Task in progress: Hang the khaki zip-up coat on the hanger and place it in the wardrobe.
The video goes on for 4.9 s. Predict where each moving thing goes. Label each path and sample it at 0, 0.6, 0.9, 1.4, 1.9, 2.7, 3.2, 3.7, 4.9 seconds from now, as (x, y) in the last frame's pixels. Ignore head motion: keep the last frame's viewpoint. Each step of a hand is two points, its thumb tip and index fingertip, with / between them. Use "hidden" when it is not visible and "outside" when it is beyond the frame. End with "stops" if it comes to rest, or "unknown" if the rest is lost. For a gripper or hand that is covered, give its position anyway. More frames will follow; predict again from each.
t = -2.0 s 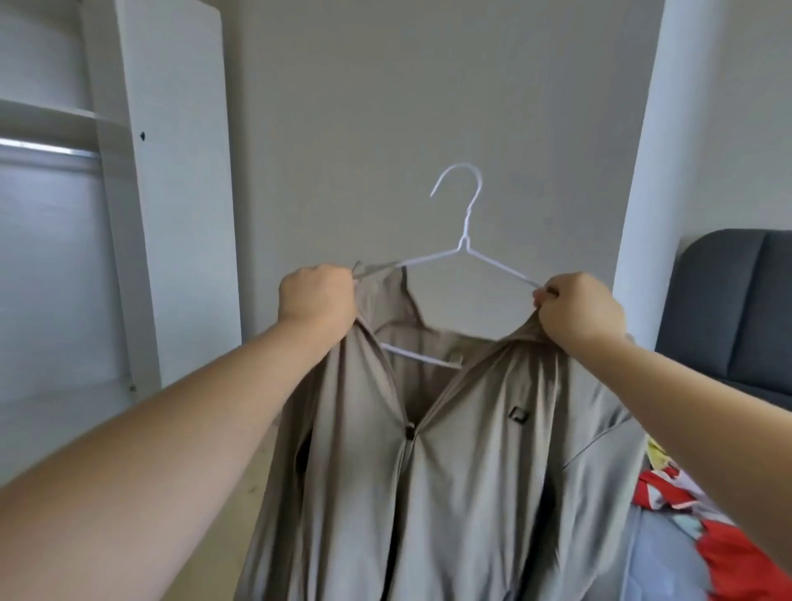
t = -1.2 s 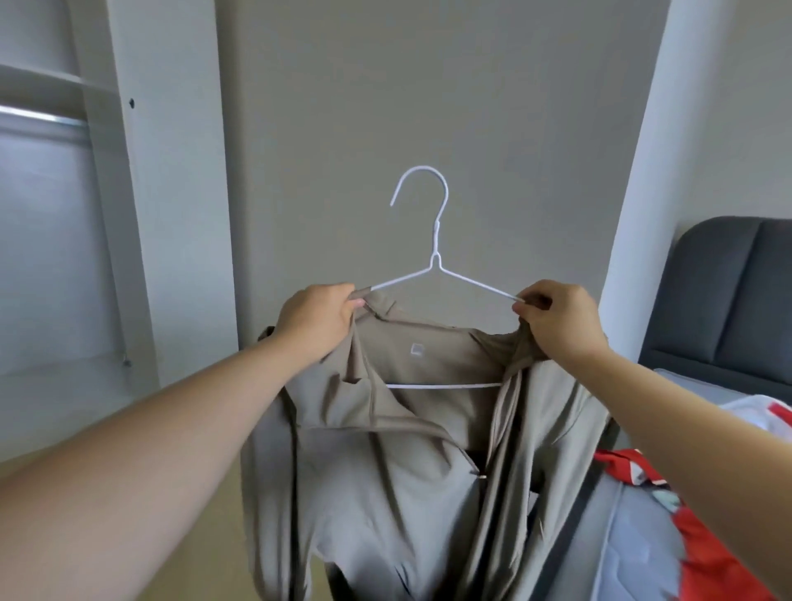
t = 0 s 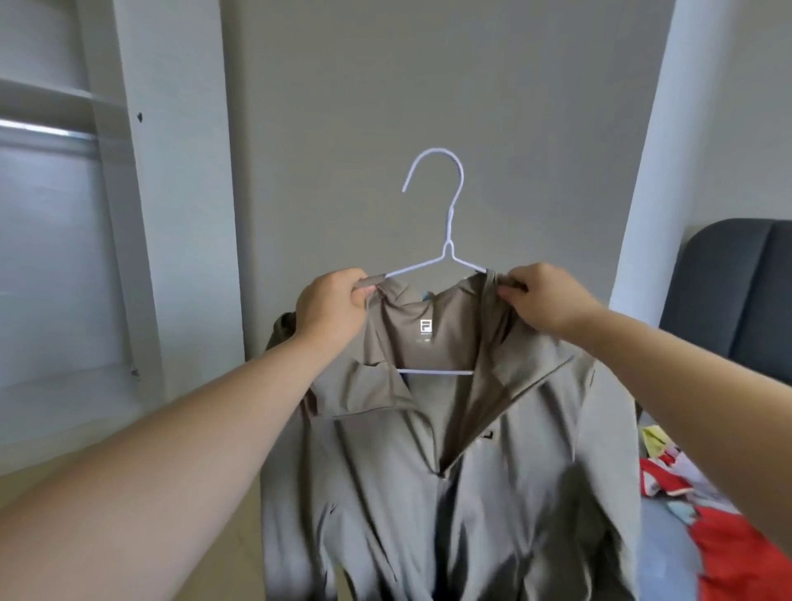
khaki zip-up coat: (445, 465) (449, 463) (418, 463) (434, 442) (474, 380) outside outside outside outside
white wire hanger: (448, 255) (471, 250) (448, 249) (469, 190) outside (454, 360) (439, 496) (458, 467) outside
left hand: (364, 283)/(361, 296) (372, 277)/(365, 291) (349, 271)/(344, 283) (348, 220)/(348, 233) outside (347, 384)/(348, 396) (356, 514)/(352, 533) (378, 485)/(370, 499) (385, 596)/outside
right hand: (501, 287)/(517, 303) (544, 282)/(543, 291) (545, 307)/(549, 313) (563, 243)/(568, 261) outside (550, 409)/(546, 419) (515, 545)/(514, 547) (539, 495)/(529, 495) outside

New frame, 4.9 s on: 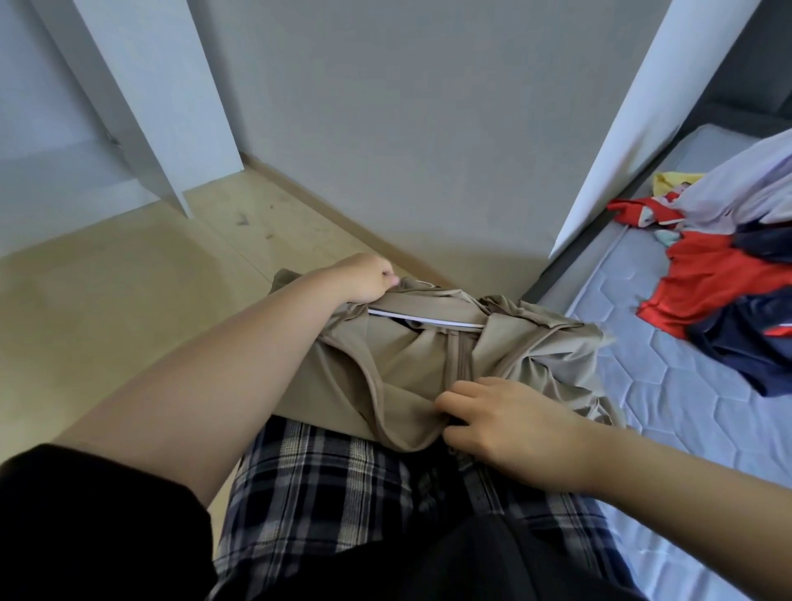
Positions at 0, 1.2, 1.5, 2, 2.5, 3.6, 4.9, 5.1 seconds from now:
khaki zip-up coat: (427, 366) (441, 362) (432, 354) (478, 359) (474, 366) (462, 363) (452, 357) (454, 365)
white wire hanger: (427, 320) (465, 277) (459, 282) (461, 278) (461, 278) (461, 278) hidden hidden
left hand: (394, 274)/(388, 283) (423, 280)/(405, 293) (414, 268)/(407, 290) (484, 359)/(420, 362) (462, 384)/(431, 400) (449, 366)/(412, 379) (448, 311)/(424, 306) (445, 319)/(421, 304)
right hand: (468, 438)/(470, 447) (452, 358)/(458, 353) (447, 331)/(450, 335) (451, 322)/(459, 329) (453, 334)/(462, 334) (454, 295)/(459, 303) (457, 275)/(461, 278) (481, 248)/(479, 250)

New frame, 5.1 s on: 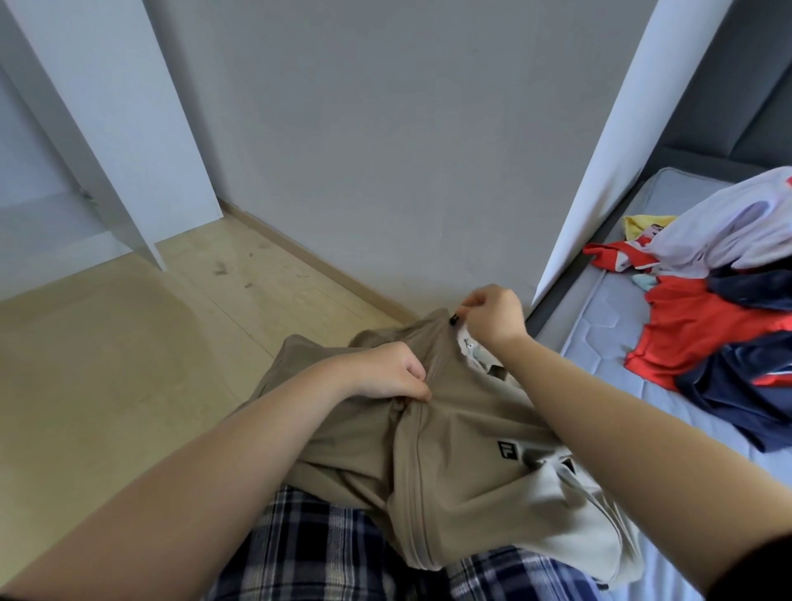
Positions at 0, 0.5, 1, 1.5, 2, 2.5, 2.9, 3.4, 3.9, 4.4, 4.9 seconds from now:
khaki zip-up coat: (439, 446) (437, 449) (433, 454) (437, 449) (445, 411) (472, 275) (419, 71) (368, 28) (366, 100) (383, 96) (359, 126)
white wire hanger: hidden hidden (453, 355) (461, 325) (462, 234) outside outside outside outside outside outside
left hand: (427, 395)/(400, 385) (428, 397)/(402, 399) (429, 396)/(405, 402) (434, 395)/(413, 402) (434, 321)/(415, 330) (425, 76)/(390, 103) outside outside outside outside outside
right hand: (462, 312)/(460, 314) (446, 302)/(446, 307) (457, 368)/(473, 399) (452, 340)/(460, 356) (481, 256)/(472, 257) (523, 45)/(512, 43) outside outside outside outside (392, 58)/(383, 52)

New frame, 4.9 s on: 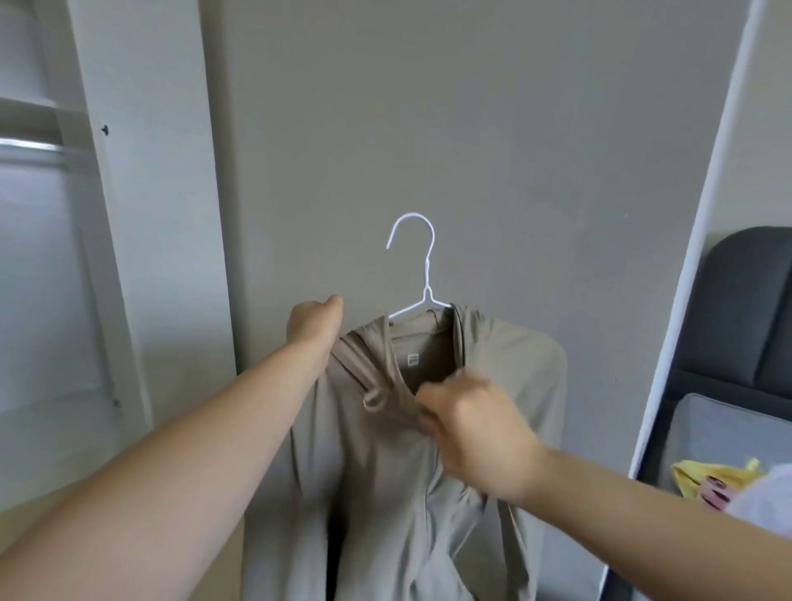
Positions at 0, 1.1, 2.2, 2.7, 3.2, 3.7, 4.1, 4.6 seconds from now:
khaki zip-up coat: (402, 471) (425, 527) (433, 441) (440, 516) (328, 513) (207, 419) (70, 250) outside
white wire hanger: (428, 297) (447, 349) (467, 235) (435, 328) (330, 322) (206, 313) (57, 166) outside
left hand: (336, 300)/(342, 320) (362, 348)/(365, 343) (402, 329)/(389, 350) (347, 340)/(339, 316) (276, 341)/(258, 359) (155, 343)/(149, 353) (14, 232)/(9, 214) outside
right hand: (439, 424)/(432, 427) (483, 362)/(494, 384) (508, 292)/(528, 319) (489, 354)/(518, 366) (395, 341)/(408, 354) (254, 339)/(263, 345) (104, 222)/(113, 233) outside

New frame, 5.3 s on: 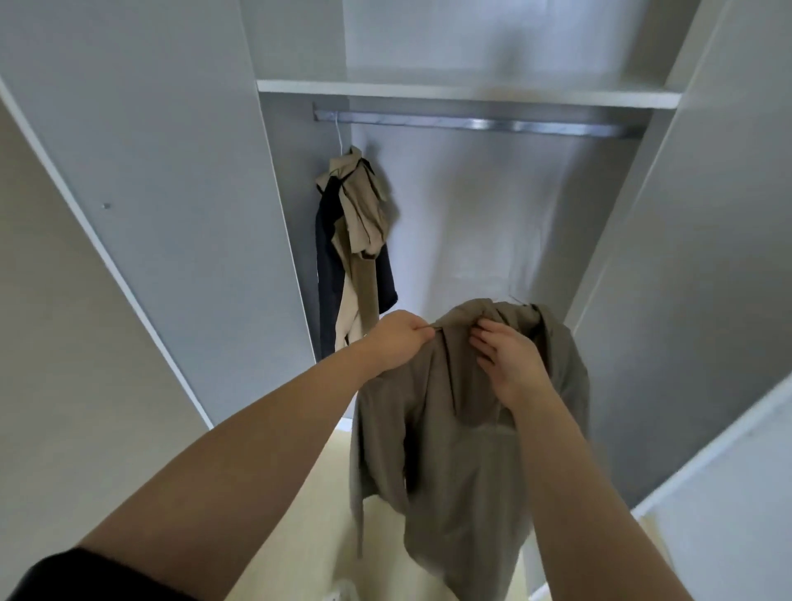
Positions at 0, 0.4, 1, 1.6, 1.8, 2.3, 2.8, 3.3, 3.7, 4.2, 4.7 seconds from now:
khaki zip-up coat: (464, 434) (436, 319) (398, 280) (403, 267) (403, 268) (393, 266) (393, 256) (393, 256) (393, 256) hidden hidden
white wire hanger: (516, 297) (436, 174) (407, 157) (392, 132) (392, 146) (387, 146) (387, 153) (387, 153) hidden hidden hidden
left hand: (430, 328)/(426, 345) (384, 216)/(389, 228) (375, 196)/(375, 202) (375, 172)/(371, 177) (378, 186)/(377, 193) (387, 193)/(380, 178) (426, 214)/(421, 178) (525, 294)/(531, 236) outside unknown
right hand: (480, 334)/(474, 319) (421, 269)/(422, 260) (403, 220)/(406, 209) (410, 196)/(407, 193) (419, 192)/(415, 186) (426, 204)/(432, 194) (449, 215)/(473, 197) (571, 293)/(622, 270) unknown

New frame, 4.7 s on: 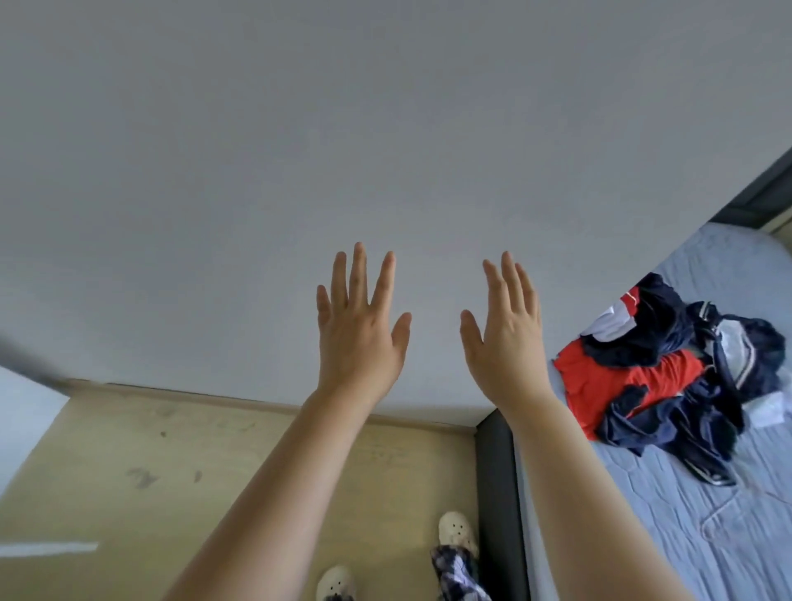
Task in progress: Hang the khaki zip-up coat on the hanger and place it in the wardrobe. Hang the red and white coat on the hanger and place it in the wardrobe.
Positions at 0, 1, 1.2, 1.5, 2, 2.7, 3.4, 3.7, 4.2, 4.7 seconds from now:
red garment: (613, 382) (613, 382) (613, 382) (613, 382) (613, 382) (634, 402) (622, 399) (615, 396) (597, 400) (597, 400)
red and white coat: (615, 317) (615, 317) (615, 317) (615, 317) (615, 317) (615, 317) (615, 317) (615, 317) (615, 317) (545, 321)
left hand: (407, 308)/(382, 248) (425, 409)/(409, 380) (432, 421)/(418, 395) (470, 439)/(463, 415) (552, 442)/(547, 415) (530, 426)/(533, 421) (537, 437)/(536, 433) (531, 424)/(528, 417) (520, 393)/(521, 388) (514, 394)/(515, 388)
right hand: (466, 310)/(489, 260) (447, 398)/(433, 371) (446, 410)/(436, 386) (479, 424)/(475, 400) (577, 430)/(576, 405) (575, 416)/(579, 426) (557, 431)/(550, 430) (552, 420)/(546, 415) (530, 355)/(538, 331) (536, 362)/(538, 367)

